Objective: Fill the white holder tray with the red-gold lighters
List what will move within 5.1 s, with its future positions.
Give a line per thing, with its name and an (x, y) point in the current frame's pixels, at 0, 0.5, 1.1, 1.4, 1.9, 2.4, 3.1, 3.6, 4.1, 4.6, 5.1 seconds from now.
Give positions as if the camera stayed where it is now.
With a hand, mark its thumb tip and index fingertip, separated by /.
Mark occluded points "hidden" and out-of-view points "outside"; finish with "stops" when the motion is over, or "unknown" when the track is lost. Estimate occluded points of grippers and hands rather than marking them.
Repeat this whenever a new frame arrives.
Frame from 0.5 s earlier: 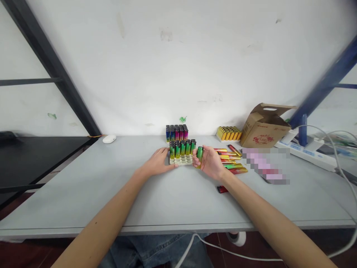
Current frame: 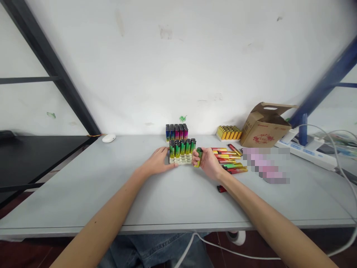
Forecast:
green-gold lighter: (199, 158) (196, 160) (198, 160) (197, 157) (197, 151) (190, 151) (187, 153) stops
green-gold lighter: (233, 165) (233, 165) (233, 165) (233, 165) (233, 165) (233, 165) (233, 165) (233, 165) (233, 165) (231, 165) (211, 162)
right hand: (199, 148)/(199, 155) (195, 153)/(196, 157) (196, 151)/(196, 157) (198, 150)/(194, 153) (197, 145)/(194, 146) (192, 152)/(189, 149) (191, 154)/(190, 148) (203, 148)/(198, 141) (226, 157)/(219, 157) (221, 166)/(220, 163) (210, 167)/(211, 164)

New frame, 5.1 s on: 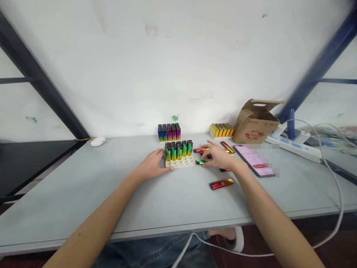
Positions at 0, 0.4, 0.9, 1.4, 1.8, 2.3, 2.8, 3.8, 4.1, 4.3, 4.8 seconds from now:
green-gold lighter: (203, 162) (204, 139) (185, 160) (188, 158) (186, 160) (187, 162) (186, 163) (185, 164) (186, 162) (187, 159) (187, 154)
right hand: (204, 166)/(204, 163) (206, 134)/(204, 138) (183, 157)/(181, 159) (186, 150)/(182, 152) (188, 148)/(181, 154) (188, 150)/(186, 159) (187, 154)/(186, 161) (187, 154)/(180, 160) (187, 151)/(180, 158) (189, 147)/(180, 154) (185, 151)/(182, 152)

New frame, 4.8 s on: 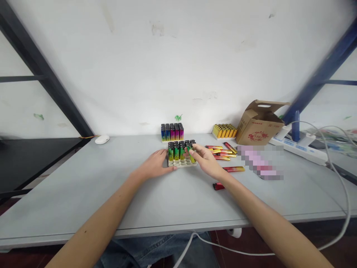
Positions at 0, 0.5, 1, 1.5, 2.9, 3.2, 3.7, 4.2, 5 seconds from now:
red-gold lighter: hidden hidden hidden (205, 151) (194, 155) (195, 160) (195, 158) (200, 154) (199, 157)
right hand: (189, 151)/(186, 152) (191, 151)/(192, 146) (193, 152)/(190, 144) (210, 143)/(203, 138) (192, 147)/(192, 153) (189, 150)/(188, 157) (191, 150)/(192, 154) (200, 145)/(202, 156) (197, 152)/(199, 158)

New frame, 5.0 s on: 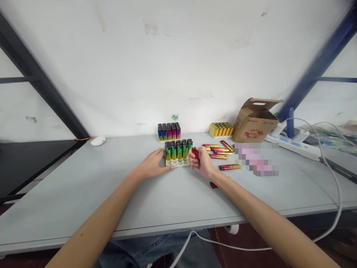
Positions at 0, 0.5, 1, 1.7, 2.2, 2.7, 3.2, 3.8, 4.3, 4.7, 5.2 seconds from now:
red-gold lighter: (196, 156) (196, 156) (202, 145) (194, 149) (193, 150) (193, 151) (193, 147) stops
red-gold lighter: hidden hidden hidden hidden hidden hidden (202, 148) (209, 139) (201, 146) (204, 147) (198, 152)
right hand: (194, 151)/(195, 157) (195, 150)/(196, 156) (200, 139)/(195, 138) (192, 147)/(191, 142) (193, 148)/(192, 143) (194, 148)/(193, 148) (203, 151)/(198, 148) (210, 135)/(209, 135) (199, 142)/(200, 143) (204, 139)/(206, 148) (198, 147)/(199, 152)

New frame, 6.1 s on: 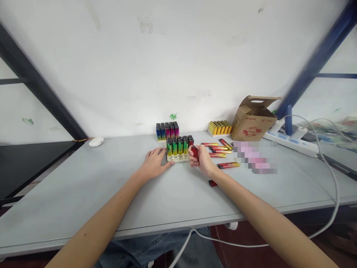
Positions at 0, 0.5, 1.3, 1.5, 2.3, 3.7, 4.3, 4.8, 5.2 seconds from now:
white holder tray: (181, 158) (181, 158) (185, 158) (185, 158) (185, 158) (188, 158) (185, 159) stops
red-gold lighter: (195, 153) (192, 153) (181, 152) (180, 153) stops
red-gold lighter: (210, 144) (210, 144) (210, 144) (210, 144) (210, 144) (207, 141) (202, 144) (193, 153) (201, 147)
left hand: (173, 161)/(170, 151) (171, 161)/(171, 155) (175, 164)/(174, 154) (172, 160)/(172, 154) (175, 158)/(177, 157) (178, 163)/(174, 143) (178, 163)/(176, 146) stops
right hand: (193, 147)/(194, 154) (192, 144)/(189, 149) (183, 152)/(178, 148) (184, 152)/(181, 146) (182, 152)/(180, 150) (206, 143)/(204, 140) (195, 138)/(196, 142) (189, 142)/(192, 155) (201, 137)/(201, 148)

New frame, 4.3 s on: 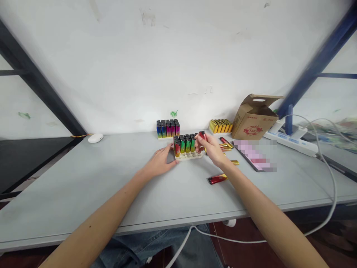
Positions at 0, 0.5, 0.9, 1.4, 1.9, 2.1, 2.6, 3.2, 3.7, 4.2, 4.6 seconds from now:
red-gold lighter: (204, 141) (194, 150) (202, 144) (199, 147) (196, 150) (197, 150) (196, 150) (189, 153) (187, 149) stops
right hand: (197, 136)/(197, 140) (191, 139)/(192, 153) (202, 134)/(202, 146) (197, 142)/(199, 150) (195, 144)/(196, 152) (195, 144)/(196, 152) (195, 139)/(194, 150) (186, 147)/(181, 148) (186, 150)/(185, 150) (185, 152)/(186, 143) (185, 152)/(186, 142)

